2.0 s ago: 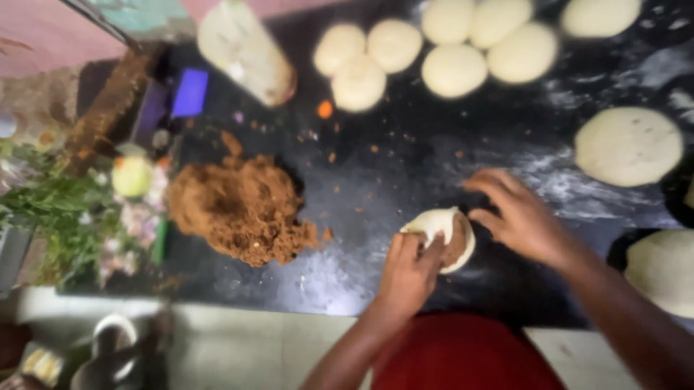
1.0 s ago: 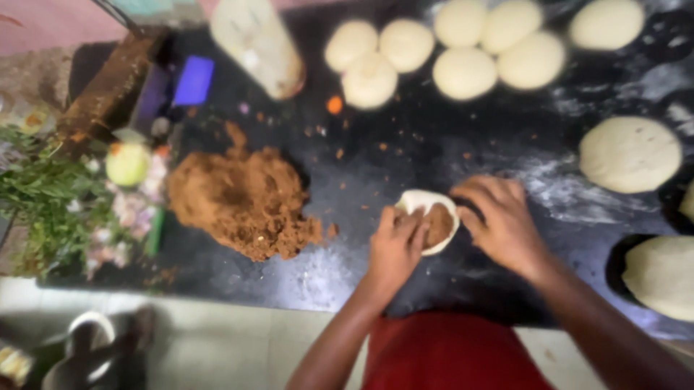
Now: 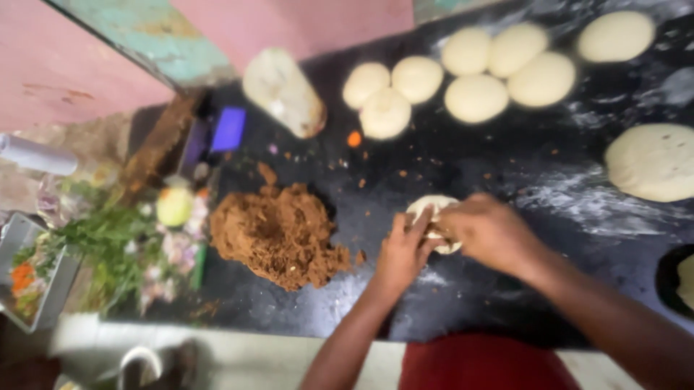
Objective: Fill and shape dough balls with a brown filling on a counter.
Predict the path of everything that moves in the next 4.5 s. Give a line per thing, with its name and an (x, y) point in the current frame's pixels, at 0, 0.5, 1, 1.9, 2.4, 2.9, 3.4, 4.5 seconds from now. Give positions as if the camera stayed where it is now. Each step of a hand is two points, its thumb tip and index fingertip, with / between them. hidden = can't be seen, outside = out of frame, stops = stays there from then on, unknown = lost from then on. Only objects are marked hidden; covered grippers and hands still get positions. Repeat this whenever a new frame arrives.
stuffed dough ball with brown specks: (435, 222) (421, 215) (427, 209) (416, 198) (413, 196) (436, 159) (470, 267) (505, 252)
left hand: (439, 243)/(426, 208) (429, 232)/(410, 202) (425, 224)/(412, 208) (425, 222)/(391, 190) (412, 214)/(412, 196) (369, 239)/(372, 231) (446, 287)/(432, 217) (491, 250)/(493, 243)
right hand: (449, 228)/(441, 212) (426, 229)/(421, 216) (446, 184)/(446, 181) (430, 206)/(418, 176) (438, 222)/(426, 210) (433, 145)/(434, 138) (471, 250)/(485, 198) (524, 258)/(507, 243)

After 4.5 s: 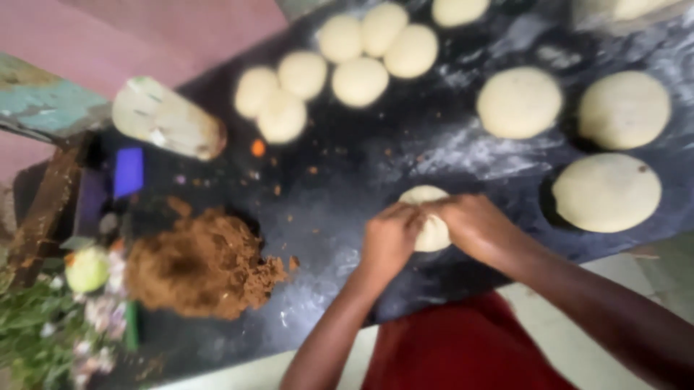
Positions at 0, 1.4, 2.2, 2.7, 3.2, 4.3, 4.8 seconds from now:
stuffed dough ball with brown specks: (426, 218) (528, 48) stops
pale dough ball: (460, 8) (460, 8) outside outside (349, 93) (219, 359) (396, 241)
left hand: (416, 219)/(417, 212) (492, 25)/(466, 13) (473, 14)/outside (438, 10)/outside (324, 113)/(311, 88) (218, 383)/(195, 361) (381, 269)/(358, 230)
right hand: (446, 218)/(429, 209) outside/(685, 191) outside unknown

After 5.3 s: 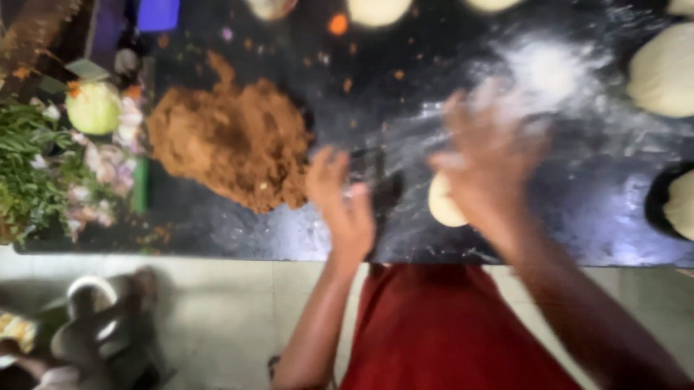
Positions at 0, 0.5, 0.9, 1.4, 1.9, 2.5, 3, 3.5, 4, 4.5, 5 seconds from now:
pale dough ball: (451, 200) (465, 188) (474, 177) stops
portion of brown filling: hidden hidden hidden hidden (294, 145) (313, 178) (348, 137) (334, 177) (341, 158) (343, 194) (353, 199)
left hand: (367, 186)/(344, 154) (182, 199)/(154, 199) (194, 186)/(168, 181) (197, 184)/(165, 180) (198, 182)/(168, 179) (201, 181)/(171, 176) (198, 181)/(170, 178) (197, 181)/(171, 178) (200, 180)/(179, 178) stops
right hand: (445, 156)/(473, 95) (418, 149)/(435, 104) (293, 219)/(288, 165) (246, 89)/(254, 67) (286, 177)/(278, 138) (304, 197)/(302, 170) (360, 116)/(376, 106) (320, 174)/(320, 163) (376, 142)/(385, 133) (332, 181)/(333, 152) (320, 202)/(332, 171)

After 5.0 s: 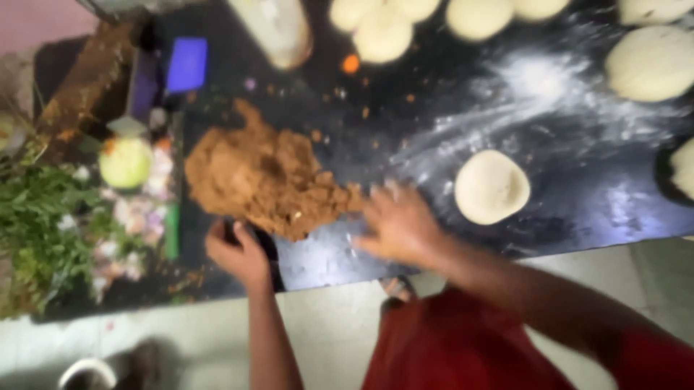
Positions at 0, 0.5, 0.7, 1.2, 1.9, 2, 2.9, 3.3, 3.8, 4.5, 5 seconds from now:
pale dough ball: (491, 187) (491, 187) (491, 187) (491, 187) (470, 211) (474, 200) (492, 194) (493, 201) (486, 204) (469, 209) (459, 191)
portion of brown filling: (388, 222) (410, 201) (405, 203) (427, 210) (487, 202) (504, 195) (530, 207) (522, 204) (516, 207) (492, 194) (476, 184)
left hand: (239, 222)/(219, 222) (245, 224)/(225, 222) (249, 224)/(230, 222) (238, 242)/(221, 240) (456, 187)/(450, 174) (462, 196)/(453, 188) (536, 195)/(517, 176) (535, 208)/(528, 188) (532, 223)/(523, 190) (488, 217)/(485, 191) (466, 214)/(465, 174)
right hand: (359, 227)/(366, 198) (422, 207)/(422, 178) (378, 174)/(388, 150) (417, 192)/(406, 180) (474, 183)/(463, 153) (509, 179)/(491, 152) (524, 186)/(503, 183) (505, 180)/(493, 180) (509, 181)/(500, 179) (509, 221)/(491, 204) (487, 161)/(478, 154)

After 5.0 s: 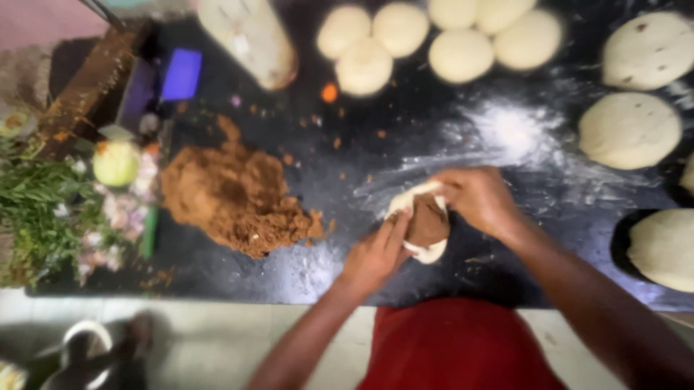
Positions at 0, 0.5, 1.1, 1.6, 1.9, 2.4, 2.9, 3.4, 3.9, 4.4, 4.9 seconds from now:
pale dough ball: (420, 221) (415, 209) (414, 193) (408, 172) (416, 176) (419, 167) (416, 168) (414, 170) (419, 172) (410, 169) (396, 173)
portion of brown filling: (426, 221) (430, 210) (426, 198) (413, 185) (419, 178) (423, 168) (422, 172) (418, 169) (425, 173) (413, 169) (395, 173)
left hand: (411, 251)/(409, 214) (418, 227)/(412, 203) (415, 210)/(414, 186) (411, 204)/(399, 172) (398, 209)/(403, 172) (414, 199)/(408, 170) (417, 193)/(410, 164) (415, 192)/(402, 169) (419, 195)/(410, 175) (415, 183)/(408, 160) (400, 185)/(377, 162)
right hand: (437, 200)/(431, 192) (446, 185)/(442, 165) (452, 191)/(443, 170) (427, 204)/(410, 181) (432, 200)/(423, 146) (418, 143)/(415, 117) (439, 185)/(440, 141) (436, 146)/(434, 128) (431, 156)/(426, 145) (434, 188)/(428, 149) (418, 171)/(401, 161)

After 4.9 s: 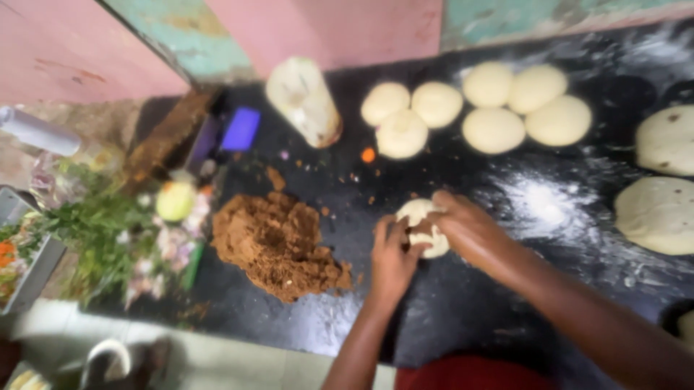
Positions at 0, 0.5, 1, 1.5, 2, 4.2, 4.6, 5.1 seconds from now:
pale dough ball: (423, 227) (433, 220) (434, 193) (516, 326) (502, 302) hidden hidden hidden
left hand: (426, 239)/(407, 216) (422, 228)/(416, 216) (360, 254)/(360, 247) (463, 309)/(477, 258) (495, 326)/(475, 280) (553, 261)/(538, 218) (391, 264)/(372, 243) (389, 268)/(374, 249)
right hand: (444, 228)/(428, 217) (448, 222)/(431, 209) (435, 186)/(433, 176) (542, 324)/(517, 266) (515, 309)/(513, 265) outside (479, 244)/(498, 207) (520, 242)/(559, 214)

